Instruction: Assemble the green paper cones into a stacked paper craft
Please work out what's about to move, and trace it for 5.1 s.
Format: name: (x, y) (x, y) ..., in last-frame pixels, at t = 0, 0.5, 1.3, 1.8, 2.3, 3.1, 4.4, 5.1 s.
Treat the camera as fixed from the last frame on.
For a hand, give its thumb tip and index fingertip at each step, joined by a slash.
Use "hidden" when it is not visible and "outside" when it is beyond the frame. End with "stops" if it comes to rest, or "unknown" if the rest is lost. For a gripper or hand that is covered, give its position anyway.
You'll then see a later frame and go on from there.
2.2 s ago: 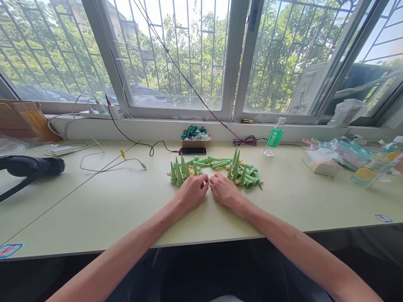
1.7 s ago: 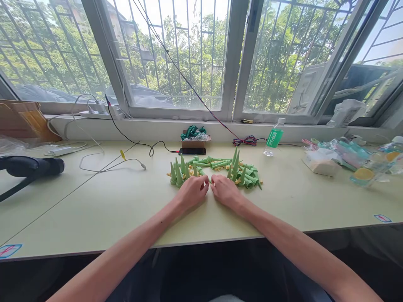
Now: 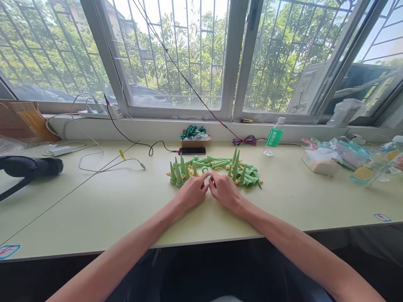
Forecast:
green paper cone: (207, 179) (205, 175) (198, 171) (200, 172) (202, 172) stops
left hand: (205, 185)/(214, 179) (202, 187)/(206, 191) (204, 170)/(206, 164) (206, 171)/(207, 166) (207, 173)/(209, 168) stops
right hand: (212, 180)/(210, 181) (205, 187)/(206, 190) (212, 185)/(212, 183) (208, 182)/(212, 173) (209, 182)/(213, 180) (208, 182)/(210, 180) (207, 181)/(208, 173) (206, 180)/(209, 176)

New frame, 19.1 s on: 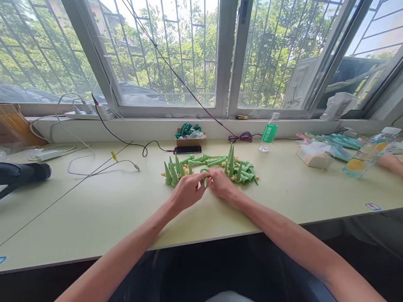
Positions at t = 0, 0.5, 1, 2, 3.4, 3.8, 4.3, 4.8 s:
green paper cone: (205, 177) (201, 173) (197, 174) (196, 174) (198, 172) (195, 168) stops
small yellow paper piece: hidden hidden hidden (207, 176) (203, 170) stops
left hand: (207, 181)/(211, 178) (205, 175)/(208, 174) (202, 172)/(204, 170) (202, 172)/(204, 171) (200, 172)/(205, 168) (199, 169)/(201, 169) (200, 169)/(199, 174) (200, 169)/(199, 173)
right hand: (211, 179)/(208, 180) (207, 178)/(207, 180) (207, 176)/(206, 178) (208, 173)/(207, 176) (202, 172)/(202, 173) (206, 169)/(200, 168) (203, 171)/(202, 170) (202, 171)/(203, 172)

